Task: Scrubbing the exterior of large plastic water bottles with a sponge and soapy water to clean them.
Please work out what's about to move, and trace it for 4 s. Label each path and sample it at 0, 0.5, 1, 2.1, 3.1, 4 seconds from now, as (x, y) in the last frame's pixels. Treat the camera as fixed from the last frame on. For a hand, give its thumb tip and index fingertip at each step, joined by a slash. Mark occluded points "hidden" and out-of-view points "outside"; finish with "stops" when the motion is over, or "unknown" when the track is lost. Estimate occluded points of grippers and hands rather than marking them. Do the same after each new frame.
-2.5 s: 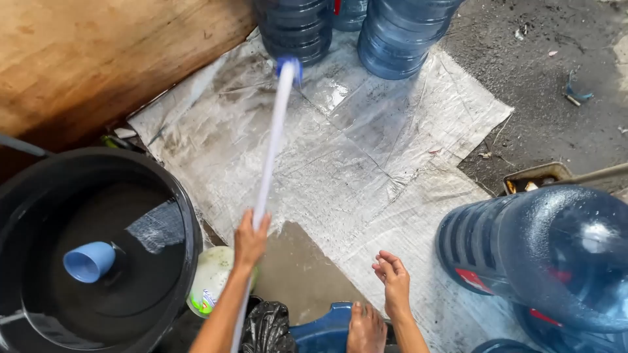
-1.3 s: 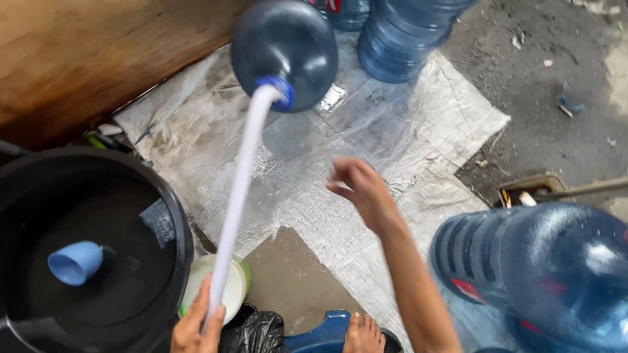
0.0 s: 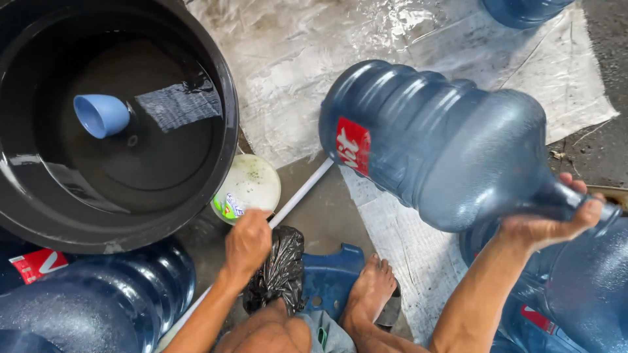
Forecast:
large blue water bottle with red label: (442, 147) (424, 149) (427, 124) (447, 138) (443, 121) (449, 134)
dark scouring sponge: hidden hidden (252, 172) (433, 94) (426, 131) (386, 122)
left hand: (263, 222)/(268, 215) (257, 187)/(255, 189) (266, 189)/(248, 176) (442, 119)/(449, 70) (432, 141)/(434, 88) (400, 137)/(404, 89)
right hand: (597, 208)/(589, 188) (580, 106)/(580, 99) (573, 43)/(569, 49) (536, 60)/(553, 65) (530, 72)/(551, 70) (392, 267)/(393, 256)

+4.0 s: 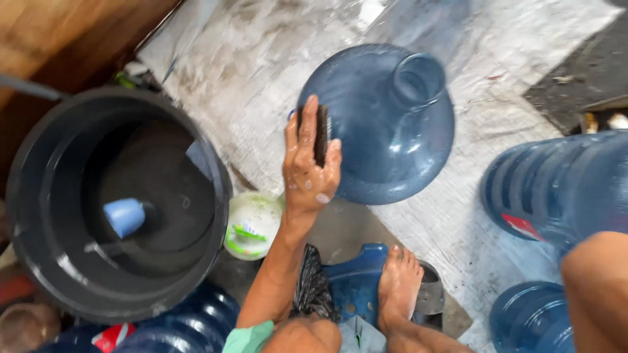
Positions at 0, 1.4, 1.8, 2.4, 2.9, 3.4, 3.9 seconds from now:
large blue water bottle with red label: (378, 126) (371, 152) (396, 133) (392, 120) (382, 91) (396, 90) (397, 116)
dark scouring sponge: (317, 135) (332, 83) (356, 84) (336, 109) (406, 163) (358, 145) (330, 119)
left hand: (338, 143)/(318, 103) (344, 101)/(336, 56) (372, 105)/(359, 59) (359, 115)/(336, 75) (403, 164)/(416, 140) (378, 138)/(336, 116) (353, 136)/(320, 100)
right hand: (400, 258)/(399, 247) (404, 115)/(420, 96) (475, 85)/(485, 63) (450, 41)/(467, 37) (462, 11)/(481, 10) (490, 23)/(507, 38) (463, 105)/(488, 86)

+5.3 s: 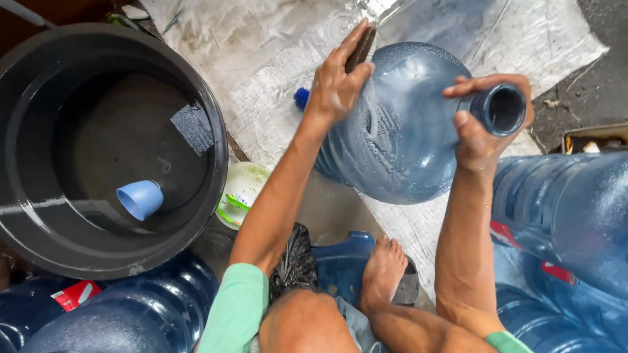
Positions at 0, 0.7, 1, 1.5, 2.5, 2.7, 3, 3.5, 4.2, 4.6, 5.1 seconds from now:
large blue water bottle with red label: (397, 123) (413, 119) (419, 120) (433, 100) (415, 112) (410, 126) (413, 127) (410, 132) (406, 138) (424, 152) (419, 126)
dark scouring sponge: (361, 49) (388, 171) (369, 109) (393, 174) (373, 182) (356, 75) (366, 185) (375, 162) (380, 52) (384, 134) (359, 64)
left hand: (369, 76)/(364, 28) (403, 171)/(372, 136) (381, 126)/(361, 82) (400, 173)/(393, 142) (380, 175)/(357, 143) (363, 91)/(351, 53) (373, 175)/(352, 140) (388, 163)/(384, 123) (388, 81)/(388, 35) (394, 145)/(389, 106) (374, 87)/(356, 40)
right hand: (463, 114)/(479, 92) (524, 80)/(531, 70) (510, 86)/(514, 73) (495, 85)/(533, 75) (491, 93)/(545, 78) (477, 117)/(516, 102) (492, 107)/(526, 89) (475, 114)/(504, 93) (474, 139)/(498, 112) (501, 107)/(544, 96) (475, 118)/(511, 94)

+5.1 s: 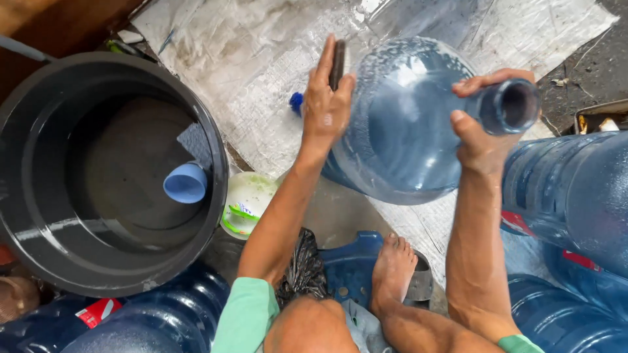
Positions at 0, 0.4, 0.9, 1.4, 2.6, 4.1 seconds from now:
large blue water bottle with red label: (404, 122) (383, 120) (393, 116) (398, 116) (388, 93) (416, 91)
dark scouring sponge: (338, 64) (340, 51) (344, 82) (364, 130) (265, 195) (376, 131)
left hand: (356, 85)/(332, 40) (351, 68)/(337, 23) (365, 106)/(345, 62) (364, 146)/(372, 117) (270, 202)/(266, 185) (371, 110)/(382, 60)
right hand: (460, 108)/(495, 80) (406, 107)/(427, 84) (398, 94)/(433, 64) (409, 98)/(429, 61) (400, 76)/(419, 35) (351, 164)/(379, 111)

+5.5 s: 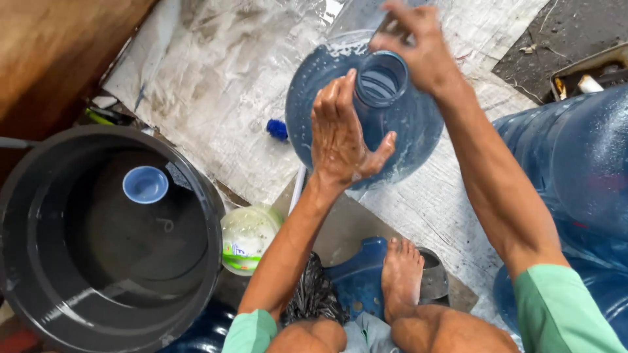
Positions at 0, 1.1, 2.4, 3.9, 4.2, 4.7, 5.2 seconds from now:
large blue water bottle with red label: (365, 108) (361, 110) (342, 118) (343, 129) (352, 133) (372, 158) (382, 170)
dark scouring sponge: (395, 27) (429, 101) (353, 164) (377, 184) (352, 176) (350, 213) (329, 202)
left hand: (389, 132)/(346, 76) (357, 124)/(330, 84) (361, 179)/(354, 158) (372, 189)/(366, 172) (350, 178)/(342, 162) (361, 216)/(336, 195) (338, 207)/(314, 185)
right hand: (378, 37)/(381, 10) (393, 146)/(426, 84) (334, 103)/(353, 62) (327, 114)/(343, 83) (345, 118)/(364, 96) (452, 160)/(483, 131) (481, 163)/(511, 141)

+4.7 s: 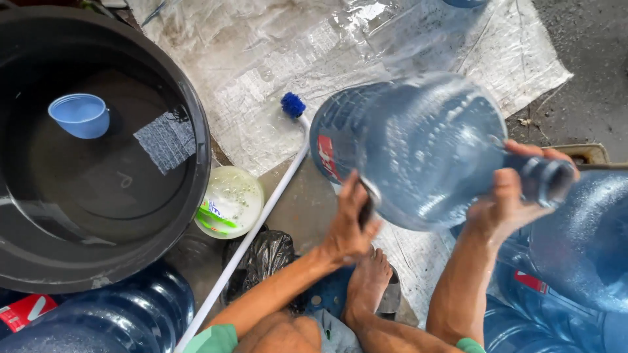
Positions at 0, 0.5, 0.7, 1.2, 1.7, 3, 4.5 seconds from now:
large blue water bottle with red label: (417, 152) (409, 170) (408, 178) (416, 162) (407, 142) (416, 140) (418, 166)
dark scouring sponge: (366, 201) (352, 184) (336, 170) (348, 192) (348, 178) (355, 161) (324, 151)
left hand: (374, 208)/(360, 179) (356, 192)/(346, 161) (344, 173)/(333, 141) (357, 202)/(345, 170) (357, 191)/(339, 158) (352, 165)/(338, 137) (332, 146)/(329, 153)
right hand: (499, 173)/(534, 157) (512, 187)/(542, 176) (503, 202)/(532, 189) (519, 176)/(545, 165) (506, 142)/(533, 135) (524, 160)/(550, 152) (555, 195)/(564, 171)

